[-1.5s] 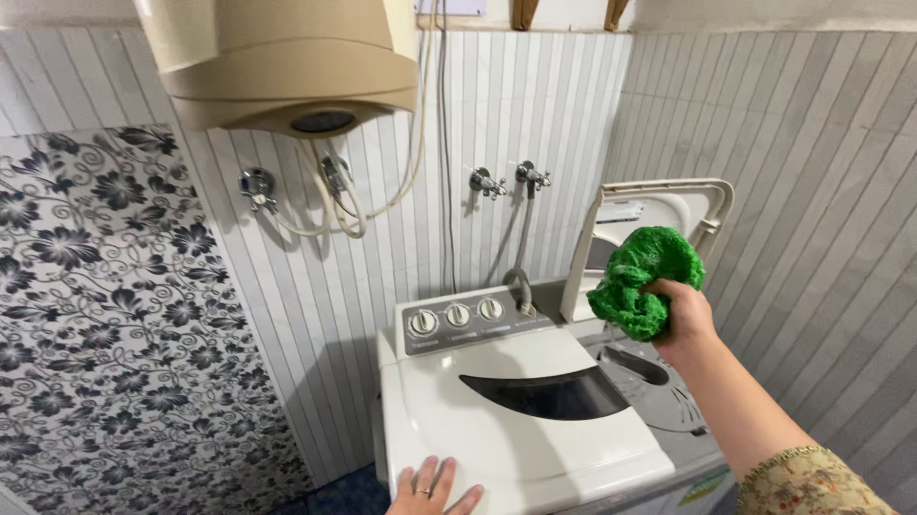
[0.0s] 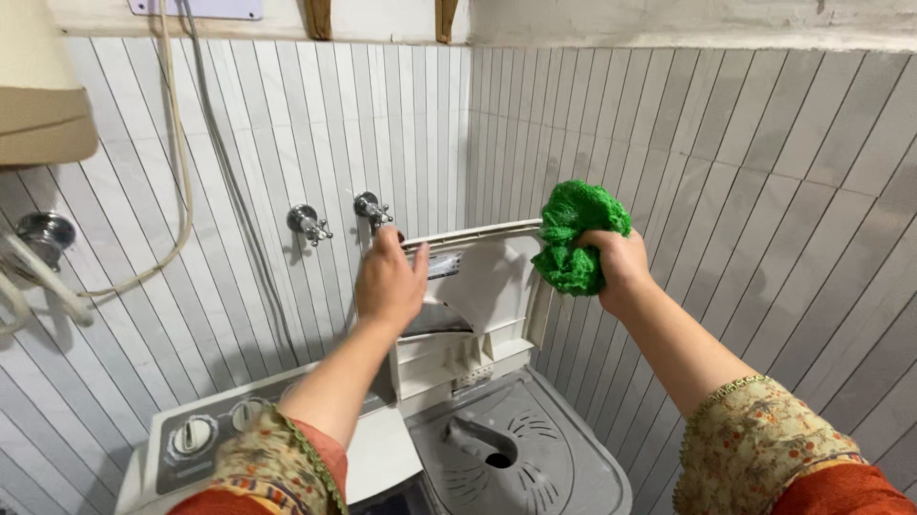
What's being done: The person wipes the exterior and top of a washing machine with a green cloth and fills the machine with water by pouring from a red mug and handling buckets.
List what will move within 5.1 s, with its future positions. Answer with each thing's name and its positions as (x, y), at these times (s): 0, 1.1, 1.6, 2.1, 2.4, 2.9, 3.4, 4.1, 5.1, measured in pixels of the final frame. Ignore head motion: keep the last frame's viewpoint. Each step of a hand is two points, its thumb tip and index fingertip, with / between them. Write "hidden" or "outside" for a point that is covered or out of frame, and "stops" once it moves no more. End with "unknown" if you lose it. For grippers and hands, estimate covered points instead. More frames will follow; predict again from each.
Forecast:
green cloth: (576, 233) (583, 270) (512, 268) (405, 292) (374, 330) (328, 357) (338, 346) (355, 327) (333, 335)
white washing machine spin tub lid: (470, 298) (470, 445) (464, 433) (464, 433) (464, 433) (464, 433) (464, 433) (464, 433) hidden
gray corrugated inlet hose: (348, 314) (348, 314) (348, 314) (348, 314) (346, 340) (370, 325) (370, 318) (342, 353) (358, 311)
left hand: (427, 244)/(397, 233) outside outside/(420, 495) (327, 376)/(308, 371) (332, 362)/(327, 358) (334, 384)/(339, 376) (341, 380)/(339, 370) (318, 361)/(322, 377) (335, 338)/(336, 339)
right hand: (580, 238)/(586, 222) (592, 274)/(587, 264) (519, 268)/(515, 257) (407, 286)/(406, 286) (371, 328)/(373, 323) (330, 356)/(332, 329) (338, 345)/(344, 322) (346, 314)/(345, 316) (340, 334)/(334, 321)

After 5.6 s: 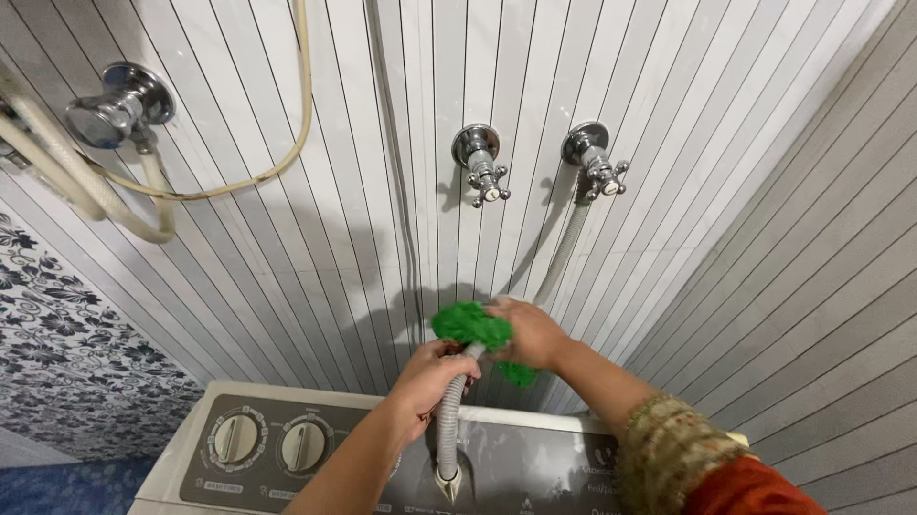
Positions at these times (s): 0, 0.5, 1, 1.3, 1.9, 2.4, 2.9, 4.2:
green cloth: (477, 332) (509, 324) (558, 246) (533, 259) (518, 270) (524, 270) (553, 242) (510, 282)
gray corrugated inlet hose: (537, 303) (500, 345) (501, 324) (481, 323) (468, 315) (471, 319) (495, 308) (461, 325)
left hand: (476, 369)/(474, 357) (479, 368)/(477, 369) (464, 356)/(454, 354) (458, 331)/(458, 335) (460, 311)/(456, 300) (467, 323)/(467, 314) (479, 342)/(478, 326) (460, 343)/(455, 313)
right hand: (491, 363)/(479, 311) (535, 333)/(506, 325) (557, 243)/(588, 219) (526, 253)/(550, 233) (507, 261)/(526, 247) (519, 253)/(539, 245) (543, 222)/(563, 215) (508, 254)/(519, 257)

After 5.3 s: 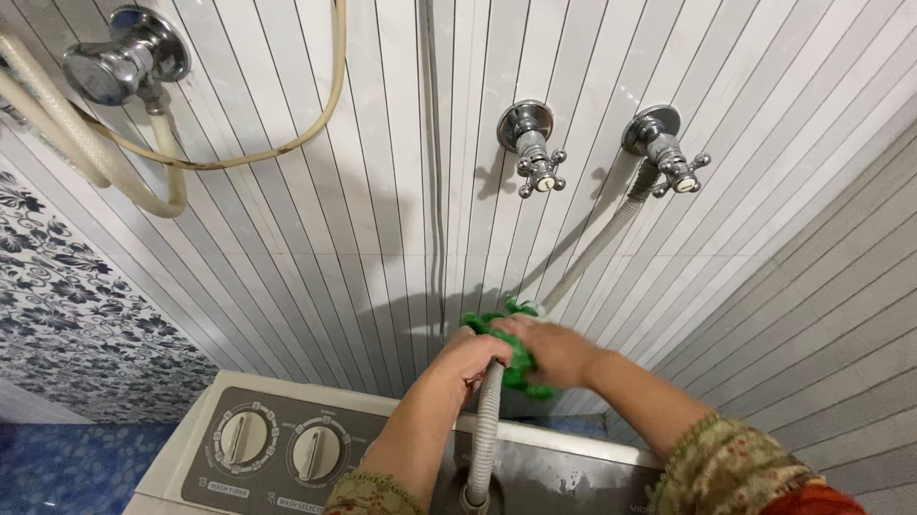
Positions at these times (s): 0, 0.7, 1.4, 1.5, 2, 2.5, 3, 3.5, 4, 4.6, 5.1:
green cloth: (509, 340) (555, 300) (460, 439) (457, 441) (470, 437) (475, 430) (481, 463) (468, 486) (461, 490) (466, 484) (460, 426)
gray corrugated inlet hose: (549, 305) (527, 344) (533, 343) (534, 345) (547, 350) (551, 372) (530, 365) (528, 369) (524, 370) (518, 378) (537, 351)
left hand: (506, 355)/(497, 347) (515, 355)/(494, 323) (429, 418)/(432, 402) (412, 427)/(421, 411) (415, 433)/(422, 421) (417, 433)/(423, 414) (423, 425)/(441, 415) (421, 411)/(436, 410) (414, 406)/(421, 401) (445, 392)/(457, 401) (456, 419)/(455, 409)
right hand: (531, 375)/(491, 321) (573, 322)/(540, 301) (501, 485)/(439, 473) (495, 492)/(441, 476) (491, 498)/(443, 485) (475, 437)/(468, 394) (446, 417)/(476, 389) (432, 428)/(471, 414) (425, 436)/(464, 420) outside/(479, 476) (469, 458)/(436, 389)

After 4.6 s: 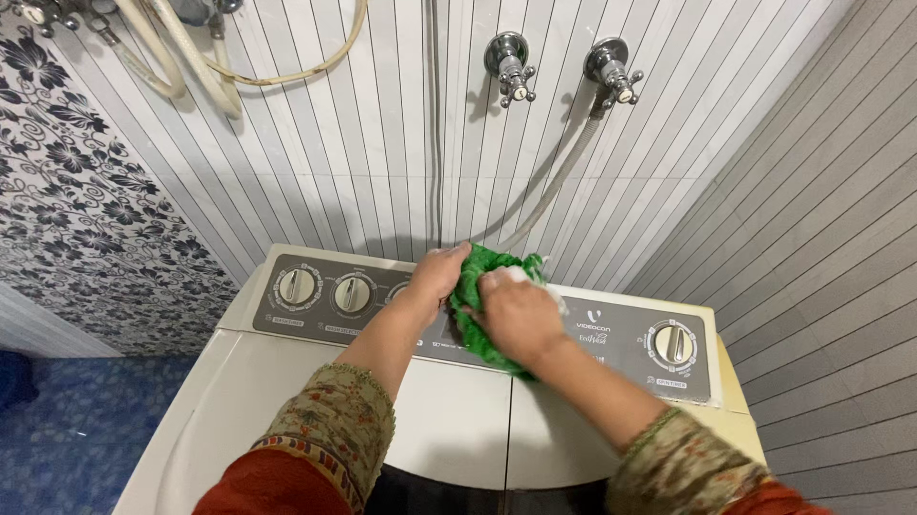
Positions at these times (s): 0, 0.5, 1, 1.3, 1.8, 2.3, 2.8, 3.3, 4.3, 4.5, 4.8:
green cloth: (484, 293) (478, 263) (496, 251) (490, 242) (514, 255) (571, 201) (522, 143) (518, 175) (502, 204) (501, 294) (535, 212)
gray corrugated inlet hose: (519, 236) (533, 222) (544, 205) (548, 204) (494, 250) (509, 223) (476, 225) (476, 226) (470, 231) (479, 220) (469, 233)
left hand: (465, 245)/(474, 259) (473, 275)/(472, 270) (490, 267)/(484, 261) (499, 267)/(492, 260) (489, 275)/(485, 263) (482, 235)/(469, 243) (459, 240)/(458, 249) (459, 244)/(453, 248) (463, 246)/(462, 242) stops
right hand: (472, 313)/(493, 289) (485, 282)/(460, 239) (503, 270)/(479, 239) (507, 272)/(486, 230) (519, 272)/(506, 240) (564, 200)/(587, 175) (532, 117)/(551, 107) (522, 153)/(540, 143) (503, 194)/(513, 188) (491, 286)/(489, 275) (497, 228)/(493, 212)

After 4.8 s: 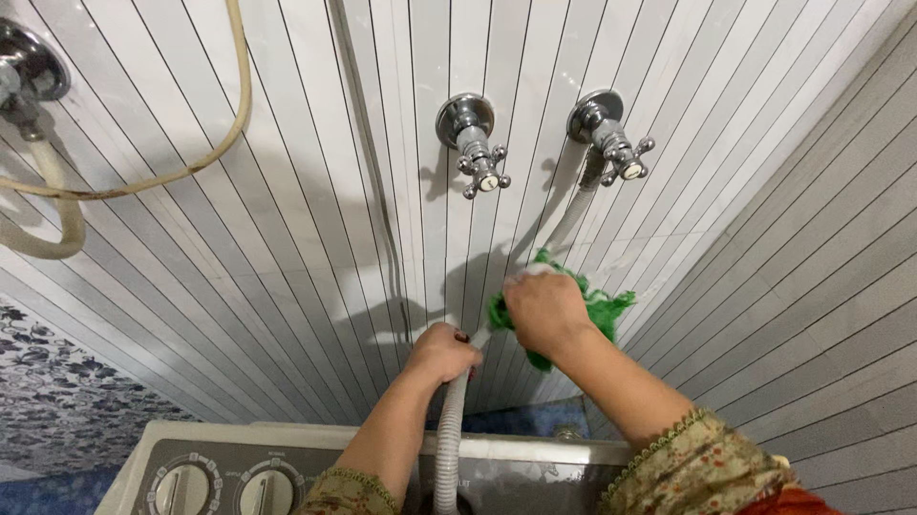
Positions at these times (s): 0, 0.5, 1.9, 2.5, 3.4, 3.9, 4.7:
green cloth: (573, 308) (540, 271) (507, 293) (504, 294) (465, 456) (521, 483) outside
gray corrugated inlet hose: (480, 336) (489, 331) (477, 338) (470, 338) (544, 374) (647, 509) outside
left hand: (476, 360)/(467, 350) (473, 361)/(470, 351) (459, 367)/(456, 356) (461, 364)/(457, 355) (406, 370)/(416, 372) outside/(425, 488) outside
right hand: (521, 332)/(513, 308) (528, 294)/(513, 280) (523, 311)/(487, 298) (510, 328)/(483, 296) outside/(449, 477) (529, 513)/(513, 452) outside

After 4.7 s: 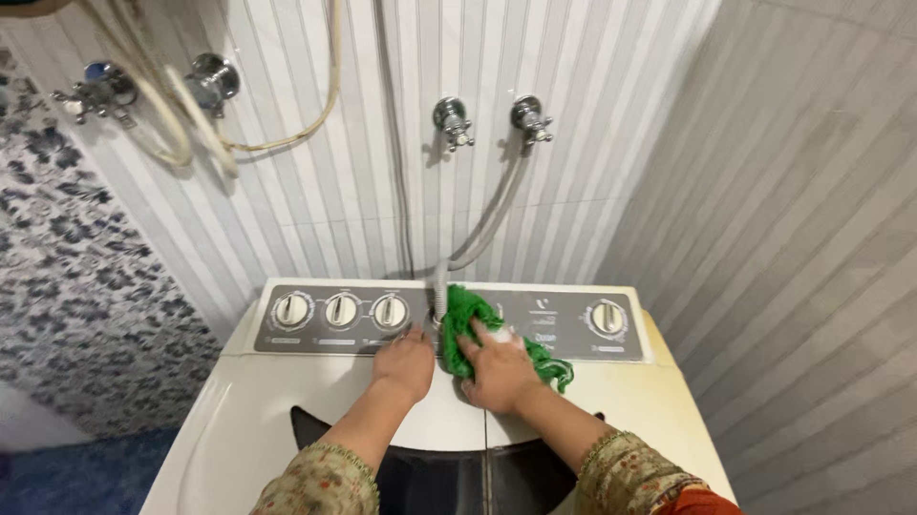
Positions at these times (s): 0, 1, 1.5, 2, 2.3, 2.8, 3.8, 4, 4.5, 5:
green cloth: (476, 332) (634, 414) (452, 418) outside hidden hidden hidden hidden hidden outside
left hand: (418, 357)/(420, 345) (409, 478)/(392, 446) (380, 429)/(466, 418) outside unknown
right hand: (472, 381)/(473, 329) (613, 409)/(621, 372) (455, 427)/(479, 339) outside unknown

